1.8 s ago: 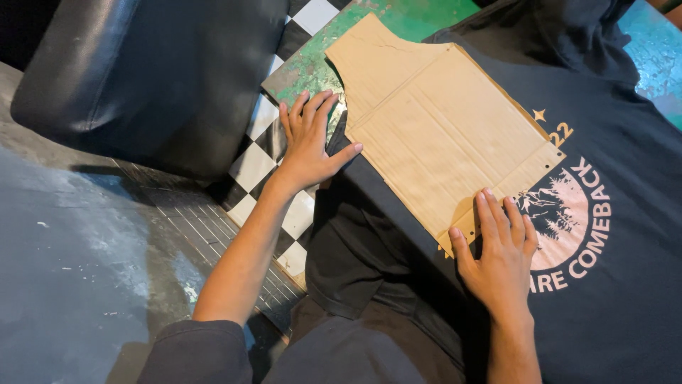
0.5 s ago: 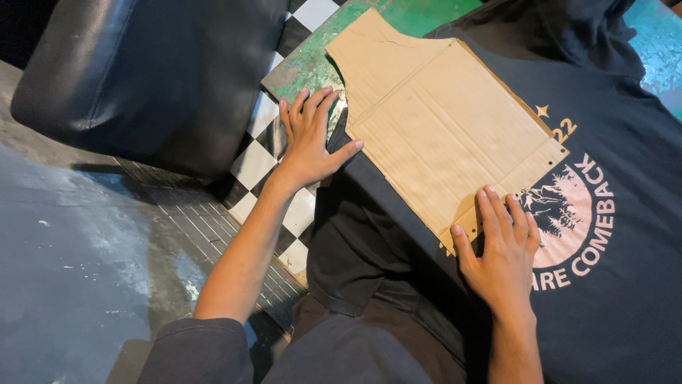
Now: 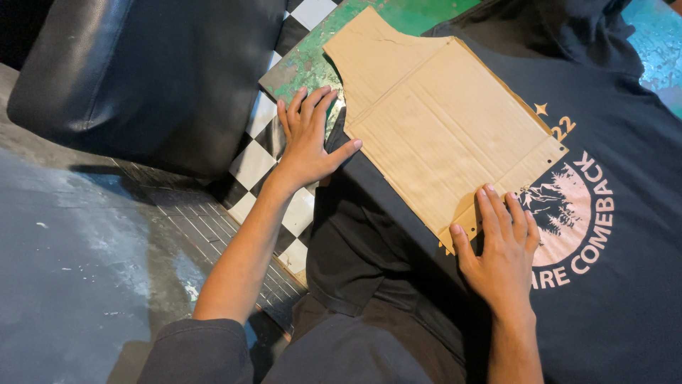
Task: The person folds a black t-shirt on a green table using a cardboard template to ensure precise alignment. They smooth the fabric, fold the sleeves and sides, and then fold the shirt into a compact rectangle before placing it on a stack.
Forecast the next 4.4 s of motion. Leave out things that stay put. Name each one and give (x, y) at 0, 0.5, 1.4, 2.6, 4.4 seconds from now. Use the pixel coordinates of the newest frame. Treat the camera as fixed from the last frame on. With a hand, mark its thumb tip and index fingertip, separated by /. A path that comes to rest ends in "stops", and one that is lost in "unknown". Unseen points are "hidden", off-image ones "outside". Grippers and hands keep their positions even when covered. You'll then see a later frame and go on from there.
left hand: (361, 145)/(335, 94) (361, 143)/(336, 93) (362, 142)/(335, 92) (350, 131)/(338, 94) (496, 144)/(504, 113)
right hand: (452, 227)/(481, 191) (454, 225)/(483, 190) (458, 220)/(482, 188) (563, 240)/(564, 221) unknown

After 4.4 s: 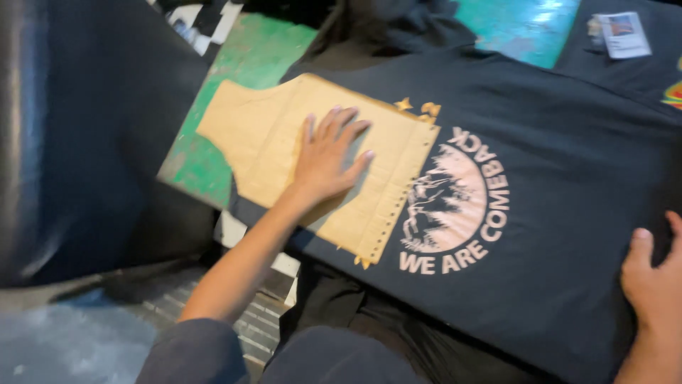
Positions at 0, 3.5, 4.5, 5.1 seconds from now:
black t-shirt with pink round print: (506, 213) (487, 253) (478, 238) (478, 215)
left hand: (371, 156)/(369, 125) (260, 181)/(270, 203) (301, 70)/(292, 64) (289, 80)/(299, 61)

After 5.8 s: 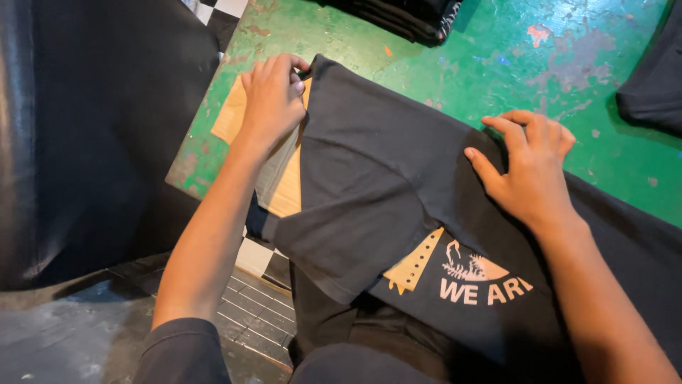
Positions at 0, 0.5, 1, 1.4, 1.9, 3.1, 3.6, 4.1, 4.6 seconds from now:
black t-shirt with pink round print: (511, 243) (512, 271) (511, 285) (507, 286) (528, 278) (536, 285) (533, 279) (535, 281) (535, 288)
left hand: (292, 91)/(304, 71) (289, 230)/(311, 217) (322, 281)/(318, 229) (306, 254)/(312, 247) (433, 162)/(418, 168) (355, 177)/(356, 153) (351, 170)/(358, 144) (380, 250)/(389, 243) (377, 240)/(383, 233)
right hand: (468, 156)/(481, 125) (360, 298)/(353, 282) (406, 269)/(403, 248) (388, 306)/(377, 289) (443, 270)/(445, 249) (441, 264)/(479, 226) (448, 295)/(450, 279) (415, 294)/(418, 289) (425, 321)/(422, 317)

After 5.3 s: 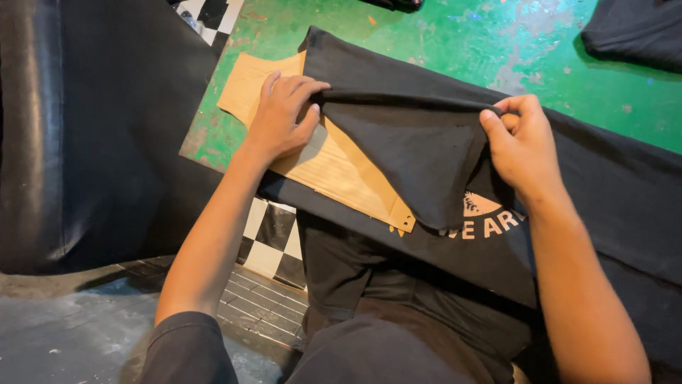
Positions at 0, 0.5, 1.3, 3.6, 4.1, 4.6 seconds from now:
black t-shirt with pink round print: (517, 203) (499, 206) (512, 182) (548, 208) (534, 195) (534, 191)
brown cardboard folding template: (325, 160) (325, 160) (325, 160) (315, 135) (299, 30) (299, 30)
left hand: (314, 107)/(326, 90) (315, 86)/(328, 75) (314, 119)/(315, 85) (319, 31)/(319, 7) (340, 88)/(344, 55) (326, 177)/(334, 150)
right hand: (483, 114)/(492, 115) (476, 117)/(490, 95) (492, 260)/(490, 209) unknown

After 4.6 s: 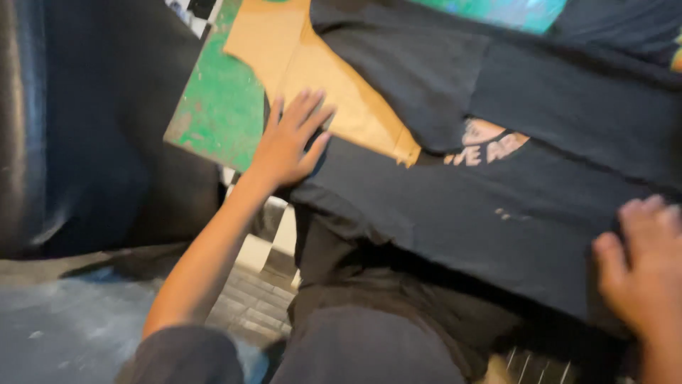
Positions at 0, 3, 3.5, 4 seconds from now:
black t-shirt with pink round print: (522, 144) (515, 74) (525, 59) (487, 60)
left hand: (326, 136)/(333, 108) (317, 53)/(314, 28) (296, 51)/(296, 35) (274, 60)/(285, 39)
right hand: (605, 240)/(628, 207) outside unknown

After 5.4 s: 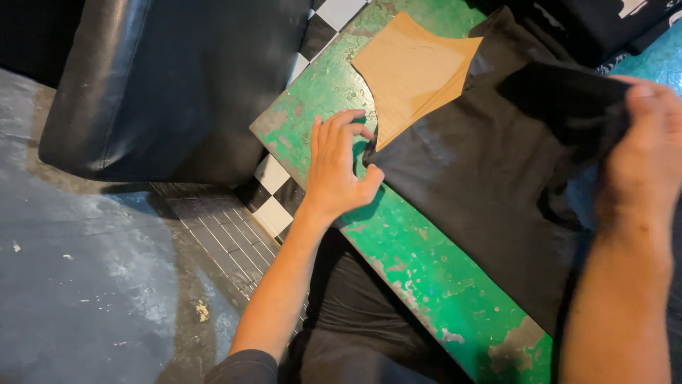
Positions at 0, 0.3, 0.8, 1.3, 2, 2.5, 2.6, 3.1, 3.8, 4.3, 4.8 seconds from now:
black t-shirt with pink round print: (543, 240) (553, 244) (580, 250) (610, 267) (626, 287) (624, 275) (621, 273) (611, 285) (639, 281) stops
left hand: (372, 169)/(368, 140) (386, 158)/(372, 124) (477, 118)/(488, 114) (516, 94)/(497, 55) (478, 147)/(488, 115) (479, 161)/(489, 122) (478, 164)/(488, 124) (457, 133)/(473, 114) (482, 168)/(491, 135) (522, 164)/(539, 120) (519, 150)/(533, 102)
right hand: (635, 93)/(614, 83) (641, 97)/(646, 75) (621, 113)/(646, 65) (638, 184)/(596, 140) (603, 209)/(592, 164) (653, 152)/(657, 140) (638, 152)/(662, 130) (624, 198)/(654, 145) (611, 224)/(677, 194) (527, 206)/(578, 157) (515, 199)/(569, 149)

